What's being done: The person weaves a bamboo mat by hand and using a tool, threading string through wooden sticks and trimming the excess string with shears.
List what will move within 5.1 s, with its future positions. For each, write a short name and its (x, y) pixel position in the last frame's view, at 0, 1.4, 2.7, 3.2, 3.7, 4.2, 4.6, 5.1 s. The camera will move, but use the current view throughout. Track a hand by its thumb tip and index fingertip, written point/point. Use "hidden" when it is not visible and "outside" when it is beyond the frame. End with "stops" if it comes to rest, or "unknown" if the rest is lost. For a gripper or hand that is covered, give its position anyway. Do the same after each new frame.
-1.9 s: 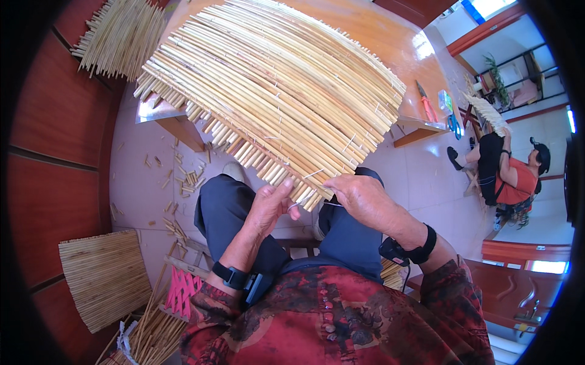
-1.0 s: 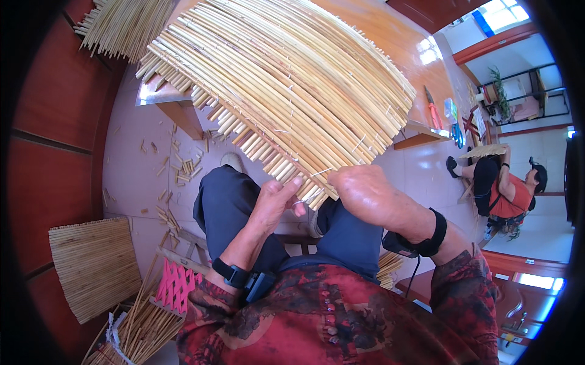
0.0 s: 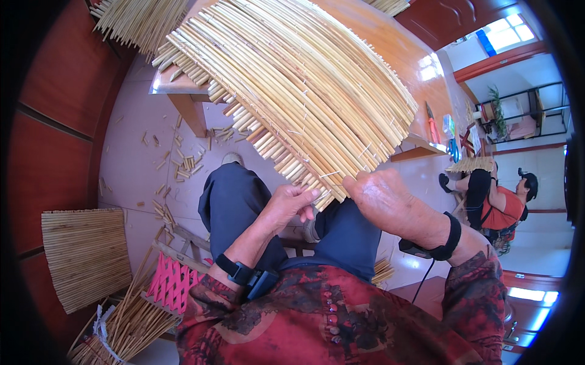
woven bamboo stick mat: (297, 91) (293, 97) (332, 97) (348, 101) (355, 95) (431, 76) hidden (519, 90)
white string: (327, 175) (327, 175) (341, 238) (334, 182) (334, 182) (397, 146) hidden hidden
left hand: (317, 192)/(316, 204) (321, 195)/(320, 207) (331, 252)/(336, 246) (140, 37)/(170, 23) (281, 203)/(303, 175) (347, 125)/(376, 104) unknown
right hand: (358, 194)/(359, 190) (336, 197)/(338, 191) (367, 211)/(360, 199) (344, 182)/(324, 173) (343, 181)/(320, 180) (438, 148)/(396, 129) (480, 165)/(493, 105) (430, 188)/(461, 156)

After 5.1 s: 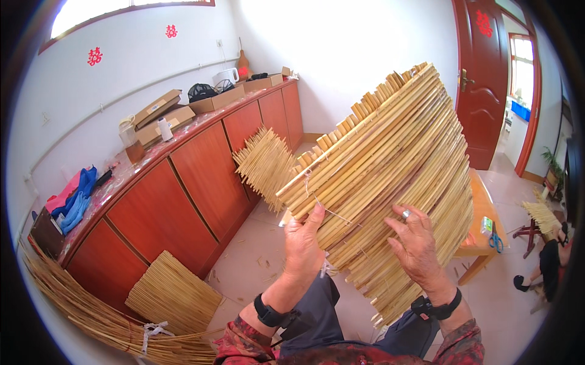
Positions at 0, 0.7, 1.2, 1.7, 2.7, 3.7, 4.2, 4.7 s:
woven bamboo stick mat: (393, 182) (391, 224) (369, 233) (359, 242) (343, 236) stops
white string: (315, 199) (318, 211) (314, 233) (315, 254) (311, 257) (309, 257) (308, 257) hidden
left hand: (318, 206)/(319, 194) (323, 232)/(326, 225) (325, 250)/(329, 246) (320, 265)/(326, 264) (296, 258)/(293, 256) (317, 261)/(315, 258) (300, 257)/(298, 257) (316, 263)/(320, 262)
right hand: (391, 242)/(390, 221) (346, 234)/(342, 226) (332, 245)/(329, 239) (334, 262)/(328, 256) (332, 262)/(328, 258) (330, 263)/(328, 258) stops

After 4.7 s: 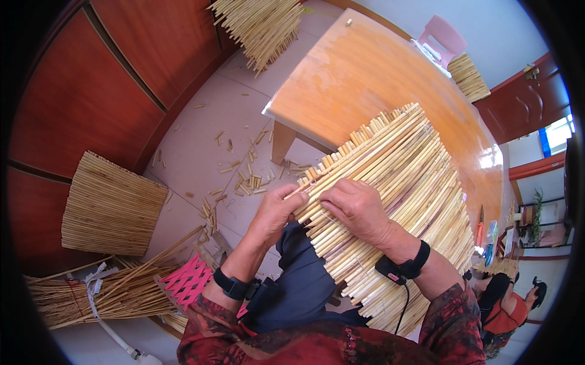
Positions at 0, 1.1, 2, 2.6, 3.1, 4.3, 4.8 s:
woven bamboo stick mat: (393, 210) (394, 221) (393, 224) (399, 226) (399, 220) (394, 217) (392, 216)
white string: hidden (330, 220) (379, 210) (445, 195) (404, 221) (432, 168) (424, 179)
long metal needle: hidden hidden (435, 190) (360, 199) (326, 202) (471, 158) (456, 153)
right hand: (325, 206)/(328, 201) (350, 197)/(350, 187) (468, 158)/(449, 171) (561, 171)/(558, 162) (331, 205)/(336, 201) (494, 152)/(482, 154) (478, 151)/(466, 160)

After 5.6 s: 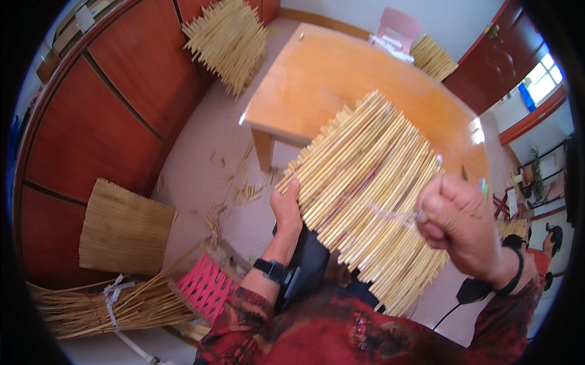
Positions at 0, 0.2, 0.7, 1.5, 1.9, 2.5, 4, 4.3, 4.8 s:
woven bamboo stick mat: (370, 196) (373, 202) (387, 194) hidden (536, 306) (434, 240) (444, 244) stops
white string: (388, 214) (404, 215) (398, 168) (315, 209) (294, 227) (420, 274) (427, 253) (427, 253) hidden
long metal needle: (439, 153) (452, 166) hidden hidden hidden hidden (441, 227) (441, 228) hidden
left hand: (294, 186)/(293, 180) (297, 187)/(298, 180) (311, 181)/(308, 165) unknown
right hand: (424, 194)/(425, 214) (449, 156)/(440, 178) (486, 162)/(476, 166) (508, 197)/(494, 194) (457, 253)/(452, 248) (445, 278)/(439, 272) (438, 238)/(445, 230) (439, 239)/(444, 231) (447, 253)/(449, 244)

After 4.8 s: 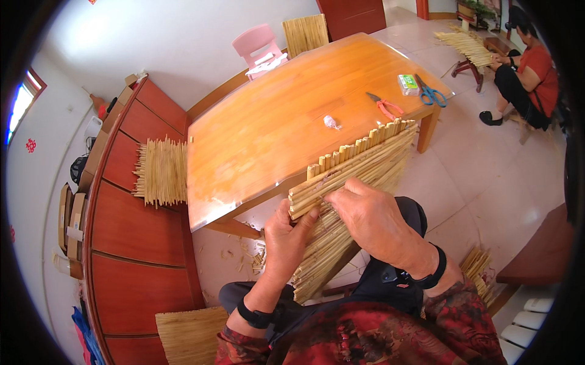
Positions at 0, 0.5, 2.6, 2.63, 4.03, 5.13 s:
woven bamboo stick mat: (347, 201) (371, 219) (358, 238) (358, 238) (358, 234) (361, 233)
left hand: (318, 211)/(310, 200) (371, 246)/(362, 227) (363, 279)/(363, 248) (363, 279)/(363, 248) (365, 274)/(362, 246) (374, 273)/(370, 240)
right hand: (345, 210)/(336, 201) (388, 241)/(382, 233) (410, 266)/(402, 265) (410, 266)/(402, 264) (402, 265)/(394, 259) (410, 257)/(404, 254)

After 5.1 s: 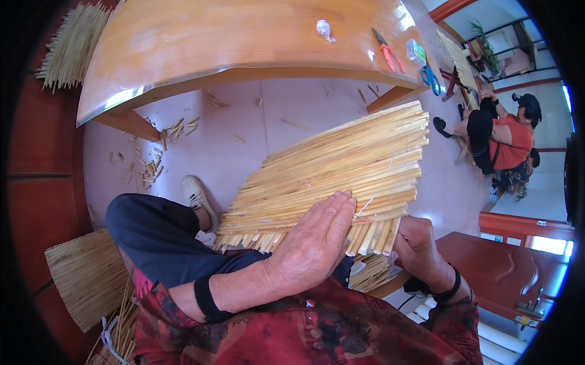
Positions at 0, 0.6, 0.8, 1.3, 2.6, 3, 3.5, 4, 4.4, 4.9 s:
woven bamboo stick mat: (334, 182) (335, 182) (334, 180) (332, 178) (337, 177) (340, 178) (403, 203) (523, 239) (494, 98) (199, 92)
left hand: (334, 240)/(349, 198) (332, 239)/(350, 199) (333, 239)/(346, 201) (332, 229)/(345, 194) (337, 224)/(352, 189) (334, 224)/(348, 196) (428, 278)/(454, 247) (481, 341)/(515, 322) (430, 284)/(479, 267) (214, 187)/(219, 162)
right hand: (385, 233)/(378, 226) (387, 233)/(375, 229) (384, 233)/(368, 225) (375, 217)/(367, 225) (374, 200)/(362, 205) (428, 179)/(405, 175) (492, 206)/(474, 189) unknown

